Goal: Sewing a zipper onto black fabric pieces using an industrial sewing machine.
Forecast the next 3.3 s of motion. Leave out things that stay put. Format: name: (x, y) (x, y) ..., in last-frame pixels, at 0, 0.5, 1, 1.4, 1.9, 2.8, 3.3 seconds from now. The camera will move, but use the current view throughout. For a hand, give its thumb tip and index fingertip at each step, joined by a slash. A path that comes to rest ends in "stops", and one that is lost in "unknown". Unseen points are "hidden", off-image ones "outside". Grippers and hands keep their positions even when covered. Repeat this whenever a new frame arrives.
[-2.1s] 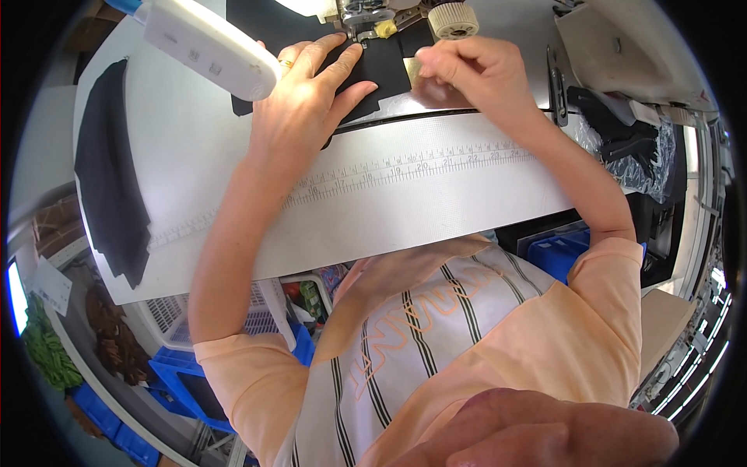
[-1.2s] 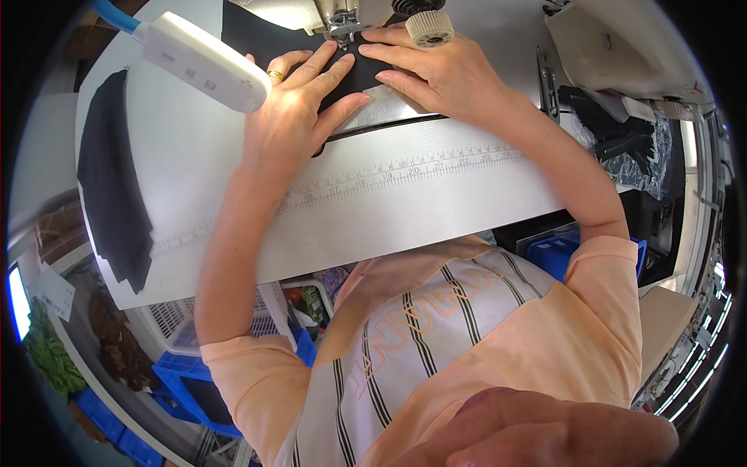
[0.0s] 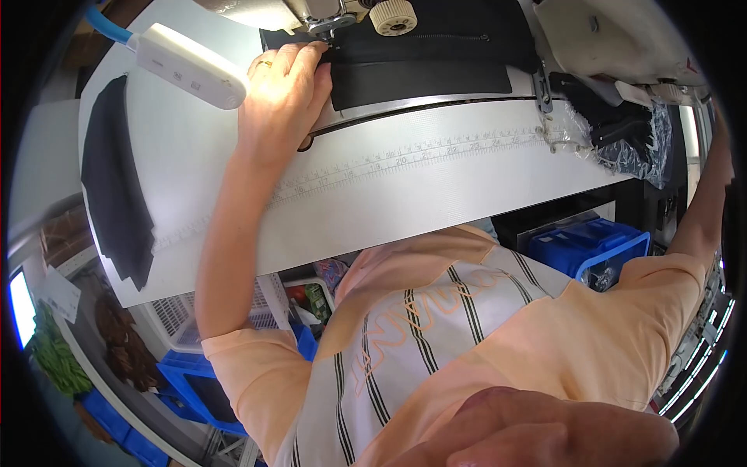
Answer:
black fabric panel with zipper: (426, 53) (423, 45) (419, 51) (408, 92) (410, 88) (425, 74) (416, 74)
left hand: (327, 69)/(324, 50) (314, 68)/(314, 50) (319, 73)/(312, 56) (341, 141)/(337, 137) (337, 113)/(330, 98) (348, 101)/(338, 99) (338, 136)/(353, 113)

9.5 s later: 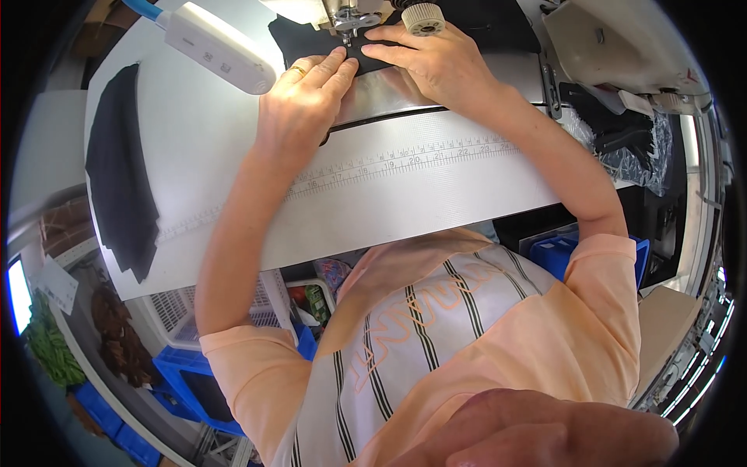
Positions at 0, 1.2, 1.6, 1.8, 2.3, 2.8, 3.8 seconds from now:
black fabric panel with zipper: (409, 39) (433, 48) (421, 127) (428, 136) (426, 133) (422, 134) (419, 116)
left hand: (341, 83)/(349, 63) (308, 65)/(323, 46) (364, 107)/(345, 65) (365, 107)/(358, 68) (359, 100)/(358, 63) (360, 97)/(354, 64) (406, 190)/(401, 172)
right hand: (389, 69)/(368, 51) (535, 87)/(518, 65) (398, 170)/(410, 152) (382, 104)/(381, 29) (380, 100)/(383, 23) (390, 66)/(357, 36) (480, 235)/(493, 218)

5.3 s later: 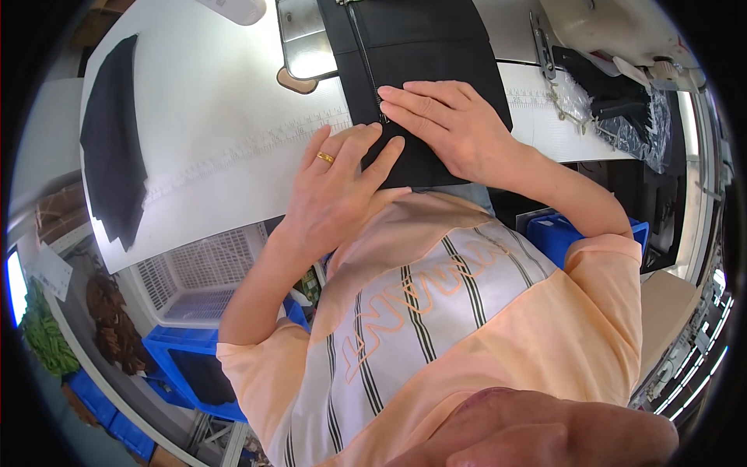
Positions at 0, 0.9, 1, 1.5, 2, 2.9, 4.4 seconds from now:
black fabric panel with zipper: (414, 70) (421, 69) (421, 67) (411, 41) (391, 36) (377, 23) (393, 10)
left hand: (386, 187)/(398, 139) (348, 81)/(353, 57) (347, 78)/(351, 55) (350, 63)/(349, 37) (353, 65)/(349, 36) (352, 47)/(347, 23) (336, 33)/(343, 16)
right hand: (426, 124)/(383, 102) (427, 144)/(391, 127) (426, 142)/(391, 125) (411, 97)/(380, 86) (398, 57)/(369, 44) (376, 37)/(361, 15) outside

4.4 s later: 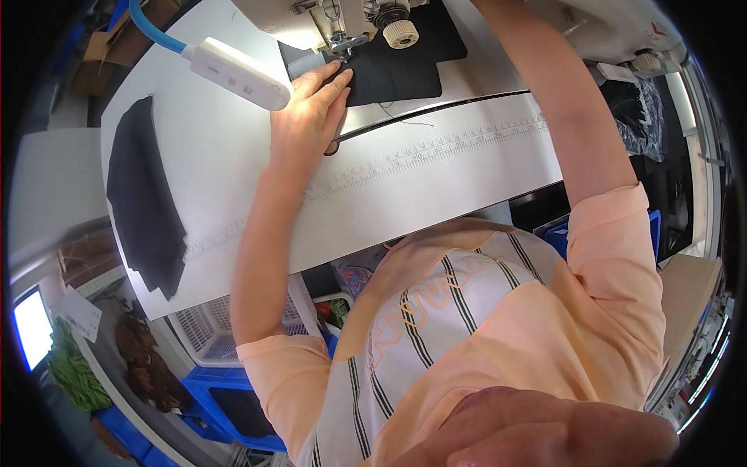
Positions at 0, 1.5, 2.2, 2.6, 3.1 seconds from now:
black fabric panel with zipper: (391, 61) (417, 108) stops
left hand: (343, 90)/(347, 73) (366, 112)/(355, 80) (364, 101)/(356, 73) (362, 98)/(354, 71) (341, 76)/(323, 70)
right hand: outside (403, 76)/(379, 64) (397, 74)/(380, 56) (394, 73)/(378, 54) (396, 73)/(386, 52)

